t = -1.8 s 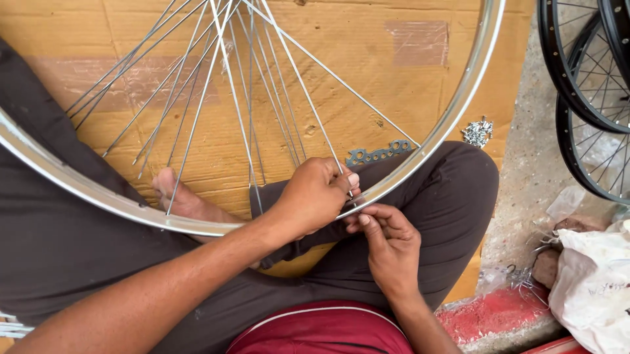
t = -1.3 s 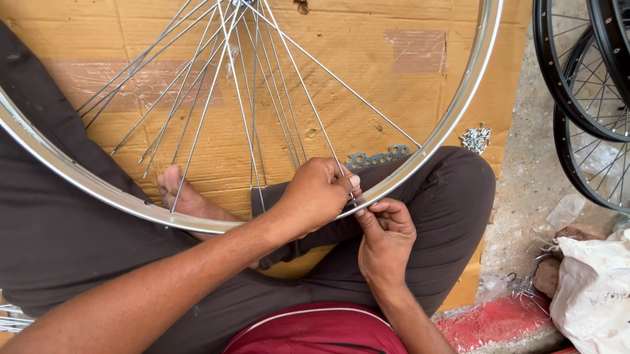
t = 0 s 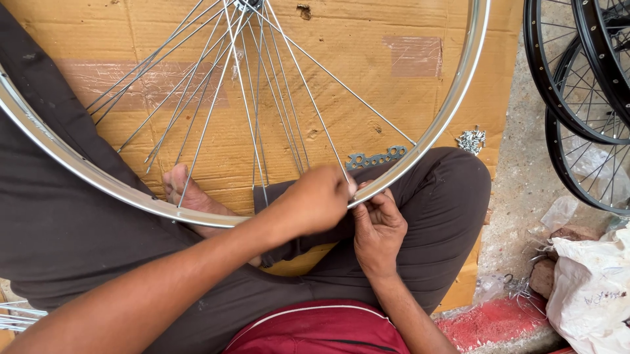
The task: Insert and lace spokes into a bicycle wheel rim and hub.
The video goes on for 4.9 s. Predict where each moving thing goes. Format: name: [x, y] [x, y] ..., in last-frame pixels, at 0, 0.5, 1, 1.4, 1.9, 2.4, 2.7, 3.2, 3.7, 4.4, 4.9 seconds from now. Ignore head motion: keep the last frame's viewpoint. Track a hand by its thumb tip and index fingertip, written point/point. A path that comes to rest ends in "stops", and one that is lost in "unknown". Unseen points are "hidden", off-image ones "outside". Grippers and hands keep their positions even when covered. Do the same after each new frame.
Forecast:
silver bicycle wheel with hub and spokes: [244, 20] [245, 9] [244, 5] outside outside outside [266, 2] outside outside outside outside
left hand: [352, 183]/[347, 197] [353, 195]/[349, 188] [361, 188]/[343, 187] [356, 189]/[347, 184] [357, 181]/[338, 187] [317, 205]/[322, 191] [190, 224]/[212, 205] [268, 208]/[266, 201] [266, 205]/[256, 197] [319, 101]/[328, 88] [317, 90]/[330, 88]
right hand: [354, 202]/[358, 193] [355, 203]/[358, 193] [352, 204]/[356, 194] [350, 202]/[354, 193] [345, 202]/[347, 196] [411, 179]/[395, 146] [299, 228]/[275, 212] [269, 233]/[281, 230] outside outside [464, 40]/[446, 53]

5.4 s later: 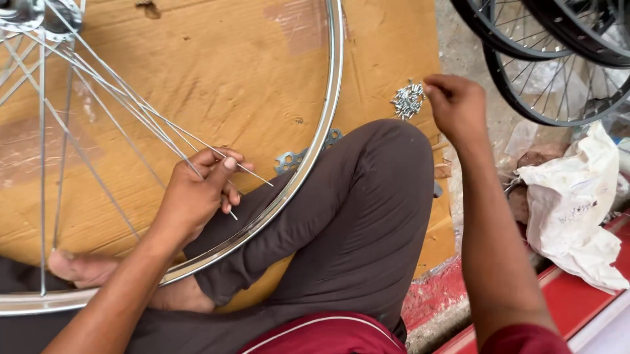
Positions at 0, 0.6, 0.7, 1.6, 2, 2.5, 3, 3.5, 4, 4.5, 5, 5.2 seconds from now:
silver bicycle wheel with hub and spokes: [69, 39] [65, 95] [67, 102] [48, 72] [51, 75] [51, 67] [34, 48] [50, 23] [40, 23] [6, 17] [22, 28] [28, 27]
small bunch of silver spoke nipples: hidden hidden hidden hidden hidden hidden hidden hidden [434, 95] [395, 128] [334, 180] [335, 179]
left hand: [233, 158]/[240, 160] [226, 158]/[241, 161] [225, 158]/[241, 162] [296, 159]/[315, 169] [288, 159]/[308, 170] [285, 163]/[305, 171] [297, 168]/[296, 163] [305, 159]/[306, 154] [305, 150]/[310, 149] [294, 139]/[304, 144] [295, 142]/[304, 151] [297, 145]/[306, 150]
right hand: [431, 82]/[434, 74] [425, 90]/[424, 85] [419, 101]/[420, 96] [453, 179]/[453, 169] [324, 190]/[331, 180] [318, 182]/[325, 176] [313, 179]/[315, 165] [457, 131]/[458, 126] [436, 93]/[438, 90] [419, 162]/[415, 161] [313, 170]/[313, 167] [309, 169]/[309, 165]

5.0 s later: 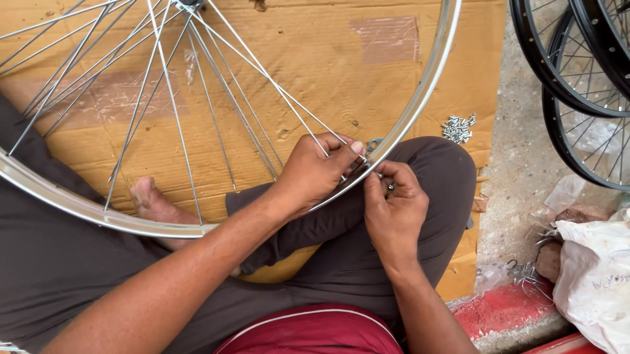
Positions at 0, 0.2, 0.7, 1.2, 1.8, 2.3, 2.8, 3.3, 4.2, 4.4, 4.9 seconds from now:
silver bicycle wheel with hub and spokes: [182, 20] [186, 20] [183, 16] [185, 11] [187, 12] [187, 15] [193, 19] [191, 48] [199, 42] [197, 42] [197, 33]
left hand: [361, 144]/[364, 154] [361, 147]/[366, 154] [359, 156]/[361, 156] [365, 150]/[358, 159] [359, 151]/[360, 152] [360, 148]/[351, 160] [314, 158]/[301, 161] [333, 156]/[329, 166] [328, 179]/[321, 182] [332, 183]/[331, 172] [348, 180]/[331, 178]
right hand: [369, 172]/[370, 169] [367, 170]/[367, 167] [367, 169]/[368, 166] [369, 169]/[369, 160] [383, 176]/[386, 168] [400, 178]/[397, 168] [401, 191]/[400, 177] [344, 218]/[345, 210] [345, 193]/[346, 186] stops

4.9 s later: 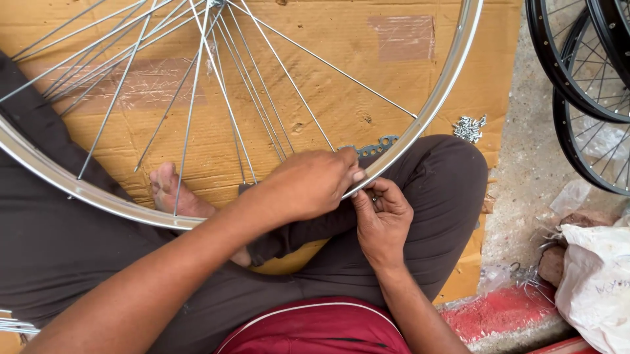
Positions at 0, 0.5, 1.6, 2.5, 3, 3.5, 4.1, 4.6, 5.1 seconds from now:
silver bicycle wheel with hub and spokes: [215, 20] outside outside outside outside outside outside outside outside
left hand: [361, 174]/[344, 172] [359, 175]/[348, 170] [357, 178]/[340, 176] [276, 208]/[279, 201] [260, 217]/[253, 209] [310, 87]/[305, 75] [308, 86]/[318, 88] [308, 100]/[315, 99] [304, 103]/[309, 106]
right hand: [355, 191]/[359, 182] [354, 191]/[356, 185] [375, 192]/[380, 187] [290, 225]/[303, 220] [295, 159]/[316, 151] [332, 86]/[331, 84] outside outside outside

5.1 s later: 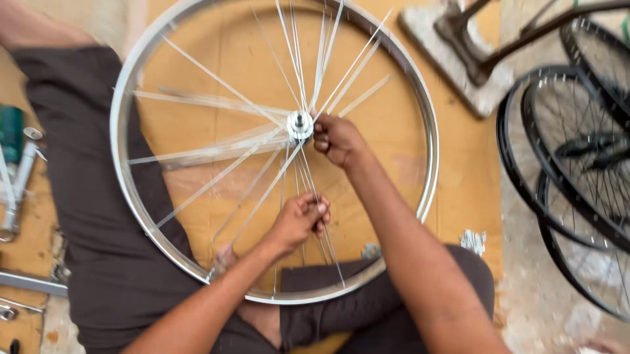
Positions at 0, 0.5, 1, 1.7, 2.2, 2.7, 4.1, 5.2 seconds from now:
silver bicycle wheel with hub and spokes: [299, 128] [309, 131] [284, 140] [270, 133] [275, 132] [276, 133] [284, 121] [302, 147]
left hand: [325, 205]/[328, 207] [328, 210]/[331, 212] [335, 221]/[344, 215] [368, 238]/[375, 244] [370, 239]/[377, 246] [373, 239]/[379, 246] [377, 239]/[376, 239] [377, 261]/[379, 250]
right hand: [313, 114]/[312, 120] [358, 94]/[362, 108] outside [373, 315]/[366, 309] [387, 279]/[387, 270] [388, 263]/[399, 256] [476, 273]/[476, 253] [413, 163]/[421, 159]

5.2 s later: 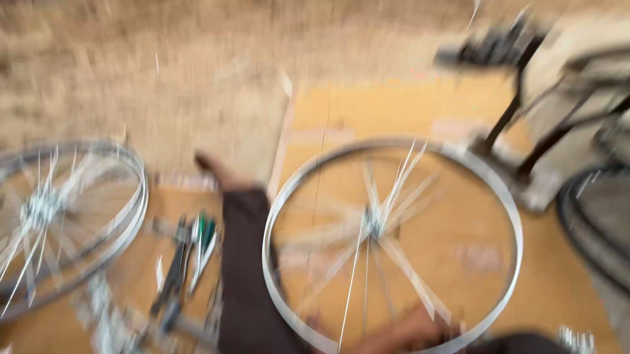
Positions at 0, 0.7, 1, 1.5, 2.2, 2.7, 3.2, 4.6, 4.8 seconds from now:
silver bicycle wheel with hub and spokes: [376, 224] [342, 211] [351, 213] [351, 212] [348, 202] [338, 203] [340, 202] stops
left hand: [463, 332]/[463, 321] [423, 308]/[425, 316] [436, 317]/[431, 332] [444, 316]/[438, 328] [406, 312]/[410, 325] [411, 303]/[413, 315] [415, 307]/[413, 318] [416, 317]/[408, 318] [417, 317]/[407, 322]
right hand: [481, 233]/[489, 229] [588, 310]/[593, 303] [573, 316]/[578, 313] [564, 309]/[566, 308] [494, 323]/[490, 325] [418, 339]/[424, 339] [418, 340]/[425, 344] [417, 341]/[419, 332] [416, 341]/[418, 332]

